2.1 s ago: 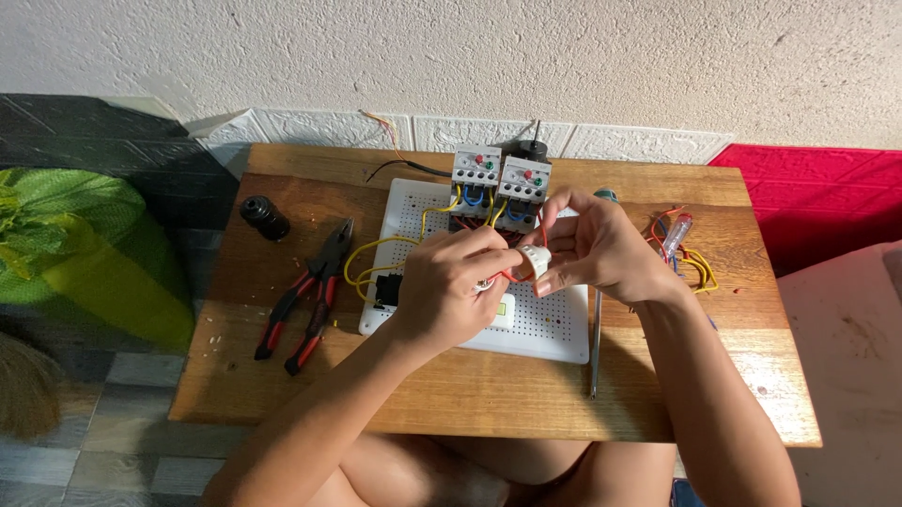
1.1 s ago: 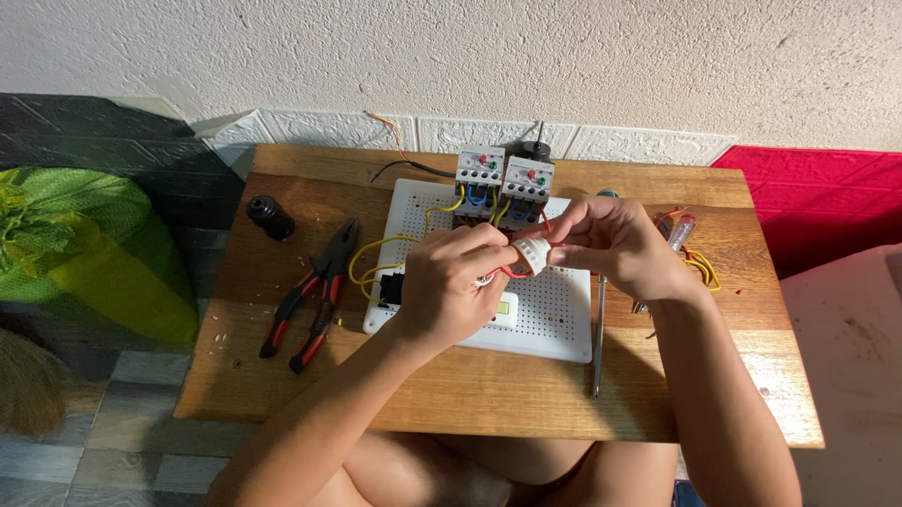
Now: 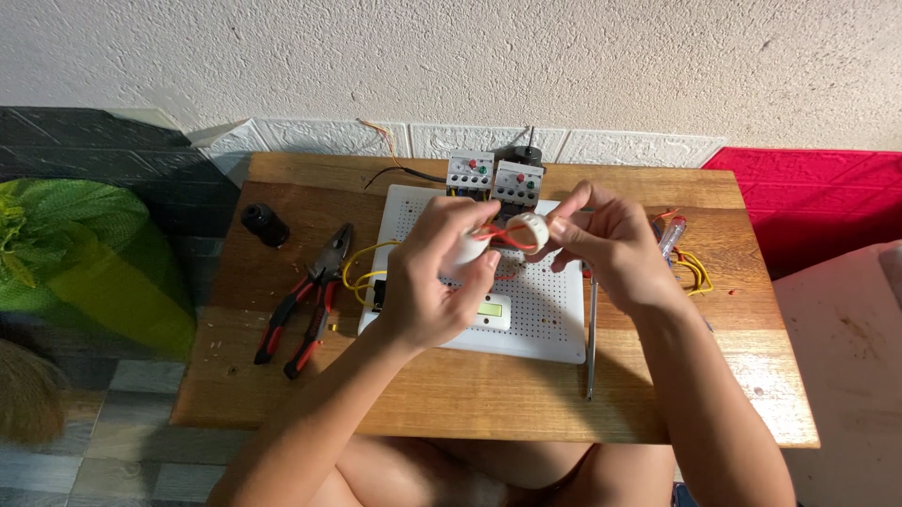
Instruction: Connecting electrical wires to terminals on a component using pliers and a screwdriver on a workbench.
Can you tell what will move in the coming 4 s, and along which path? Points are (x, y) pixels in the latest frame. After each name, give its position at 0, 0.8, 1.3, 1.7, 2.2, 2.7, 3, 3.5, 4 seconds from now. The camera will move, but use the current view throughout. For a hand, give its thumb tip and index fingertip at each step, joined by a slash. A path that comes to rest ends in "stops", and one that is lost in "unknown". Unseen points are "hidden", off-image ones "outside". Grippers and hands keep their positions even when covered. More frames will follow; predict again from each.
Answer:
white lamp socket body: (465, 251) (458, 262) (462, 262) (460, 264) (458, 270) (459, 265) (456, 261) (472, 240) (489, 236)
white lamp socket cap: (527, 232) (521, 236) (524, 257) (522, 247) (517, 248) (507, 254) (498, 250) (520, 237) (546, 224)
left hand: (487, 252)/(496, 211) (480, 245)/(493, 241) (494, 251)/(497, 246) (489, 252)/(496, 251) (500, 267)/(502, 230) (511, 272)/(501, 238) (504, 266)/(486, 220) (496, 264)/(476, 208) (495, 265)/(479, 226)
right hand: (551, 224)/(552, 220) (520, 264)/(523, 226) (518, 283)/(512, 236) (510, 271)/(518, 224) (509, 263)/(515, 232) (527, 256)/(522, 249) (537, 250)/(530, 233) (506, 259)/(517, 221) (528, 240)/(541, 205)

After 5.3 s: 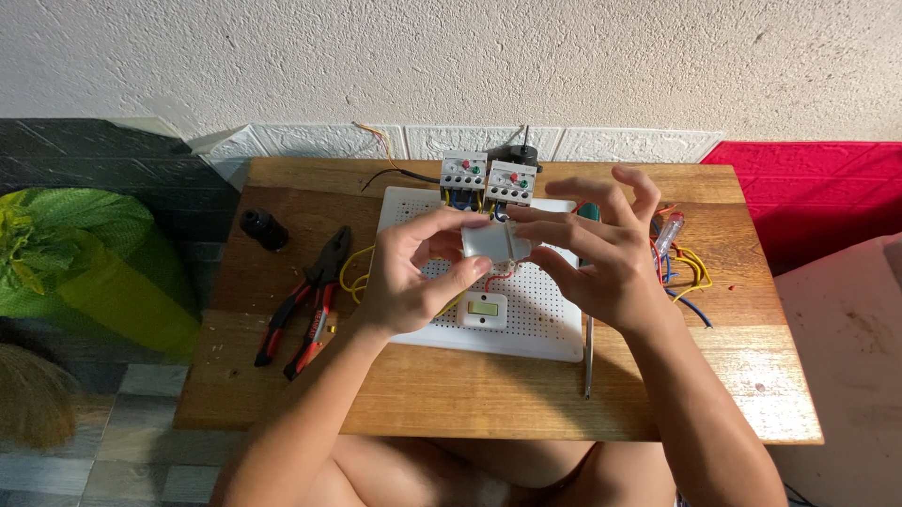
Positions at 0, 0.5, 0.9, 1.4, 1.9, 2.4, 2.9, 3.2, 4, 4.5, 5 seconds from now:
left hand: (485, 269)/(492, 230) (489, 267)/(493, 224) (491, 270)/(496, 228) (481, 252)/(485, 212) (483, 260)/(487, 221) (478, 249)/(489, 221) (471, 240)/(489, 217) (481, 259)/(485, 218) (487, 262)/(489, 220) (493, 271)/(496, 228) (483, 262)/(483, 221)
right hand: (516, 248)/(515, 232) (515, 265)/(519, 223) (516, 248)/(516, 212) (494, 272)/(507, 224) (515, 241)/(509, 229) (517, 236)/(505, 231) (516, 240)/(510, 221) (518, 239)/(516, 217) (515, 252)/(517, 216) (516, 251)/(516, 216) (510, 250)/(510, 214)

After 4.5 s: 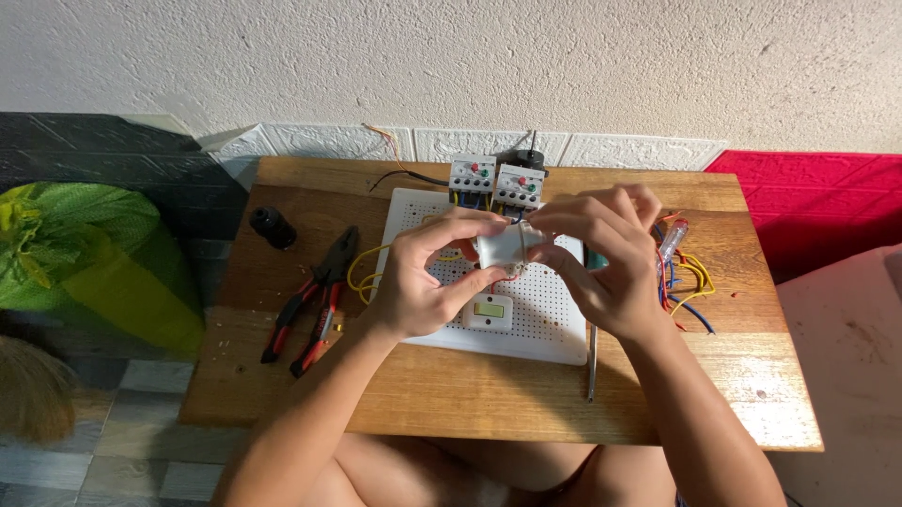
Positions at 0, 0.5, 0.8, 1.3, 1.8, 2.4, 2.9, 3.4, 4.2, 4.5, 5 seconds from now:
white lamp socket body: (499, 246) (491, 239) (493, 246) (488, 239) (497, 249) (492, 242) (496, 242) (499, 248) (500, 254) (498, 245) (482, 224)
white lamp socket cap: (533, 241) (524, 239) (529, 241) (524, 240) (531, 244) (526, 243) (528, 246) (533, 247) (535, 249) (531, 241) (515, 221)
left hand: (502, 272)/(506, 230) (492, 264)/(492, 223) (499, 270)/(501, 227) (492, 256)/(501, 225) (503, 270)/(507, 234) (495, 259)/(500, 224) (497, 259)/(497, 224) (502, 269)/(500, 231) (503, 273)/(509, 243) (503, 265)/(504, 224) (488, 245)/(472, 197)
right hand: (526, 254)/(527, 219) (519, 253)/(520, 217) (520, 264)/(522, 222) (512, 263)/(518, 216) (519, 265)/(528, 236) (510, 270)/(516, 226) (506, 269)/(516, 220) (507, 277)/(519, 227) (518, 280)/(521, 236) (512, 274)/(517, 216) (547, 223)/(547, 203)

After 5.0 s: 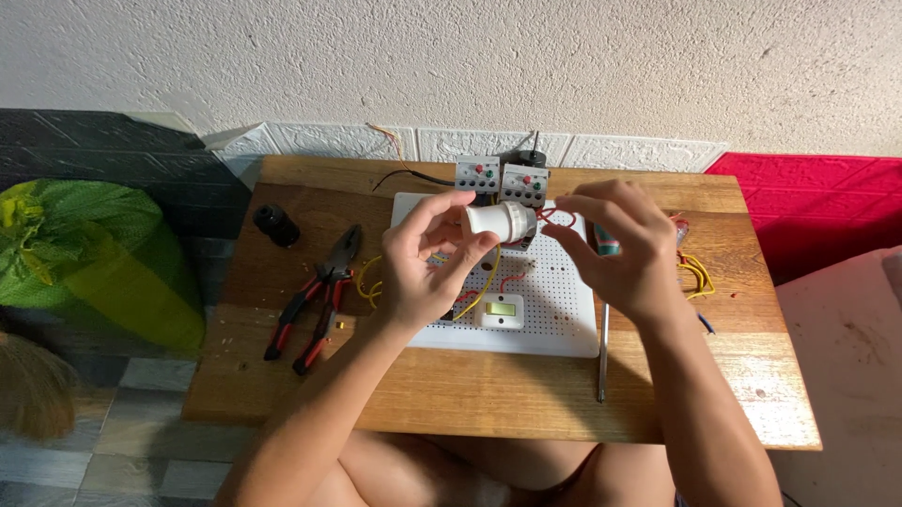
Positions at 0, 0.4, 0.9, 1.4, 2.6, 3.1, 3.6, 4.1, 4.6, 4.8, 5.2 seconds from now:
white lamp socket body: (486, 223) (485, 231) (517, 228) (532, 180) (551, 169) (538, 176) (541, 176) (539, 180) (545, 179) (542, 178) (550, 180)
white lamp socket cap: (519, 220) (516, 225) (547, 213) (562, 188) (552, 191) (541, 197) (542, 198) (539, 200) (548, 199) (544, 198) (552, 202)
clear tester screwdriver with red cap: (679, 231) (679, 231) (679, 231) (679, 231) (679, 231) (679, 231) (648, 189) (612, 139) (569, 79) (539, 157) (541, 180)
left hand: (492, 243)/(476, 196) (491, 239)/(478, 207) (510, 260)/(500, 207) (515, 264)/(514, 236) (510, 262)/(513, 248) (610, 355)/(609, 362) (681, 246)/(692, 232) (711, 238)/(712, 222) (579, 108)/(580, 99) (534, 196)/(539, 167) (514, 204)/(524, 181)
right hand: (550, 223)/(551, 203) (541, 223)/(540, 217) (556, 222)/(554, 225) (572, 215)/(560, 228) (540, 241)/(539, 231) (533, 241)/(534, 233) (529, 235)/(532, 228) (526, 233)/(531, 229) (533, 236)/(540, 239) (530, 240)/(534, 235) (546, 240)/(544, 183)

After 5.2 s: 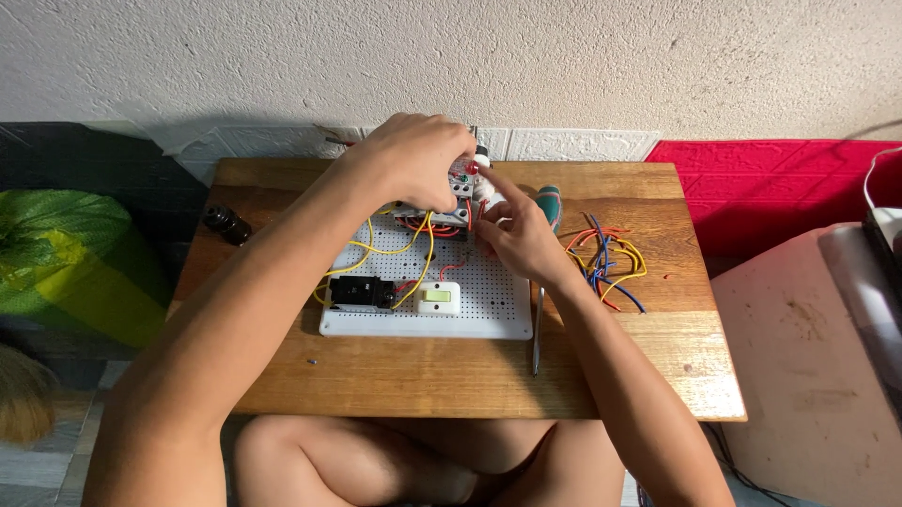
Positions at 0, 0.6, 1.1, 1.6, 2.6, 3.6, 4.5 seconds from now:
clear tester screwdriver with red cap: (467, 169) (470, 174) (467, 175) (470, 169) (386, 190) (491, 253) (489, 255)
left hand: (439, 192)/(450, 170) (438, 192)/(444, 173) (443, 201)/(445, 172) (433, 191)/(447, 172) (417, 183)/(437, 164) (461, 266)/(465, 227) (462, 267)/(473, 247)
right hand: (481, 227)/(478, 173) (484, 229)/(473, 197) (482, 230)/(471, 199) (478, 232)/(471, 199) (474, 237)/(486, 205) (477, 229)/(475, 218) (472, 231)/(472, 220)

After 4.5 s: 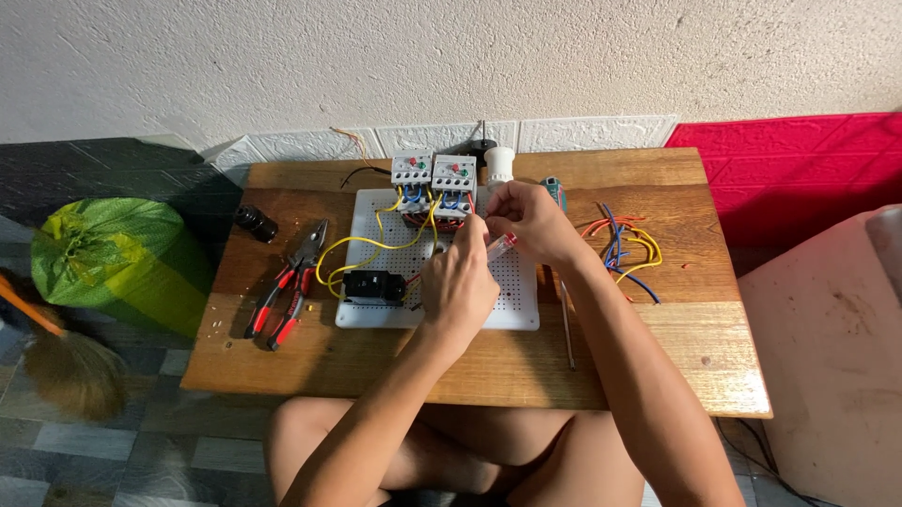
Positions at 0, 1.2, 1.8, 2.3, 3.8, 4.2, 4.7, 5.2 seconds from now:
clear tester screwdriver with red cap: (499, 248) (429, 201) (430, 195) (455, 193) (442, 195) (445, 195) (437, 194) (432, 189)
left hand: (471, 260)/(481, 240) (473, 209)/(443, 198) (472, 204)/(444, 200) (497, 202)/(459, 132) (439, 197)/(453, 161) (460, 202)/(455, 170) (455, 198)/(445, 167) (450, 196)/(442, 164)

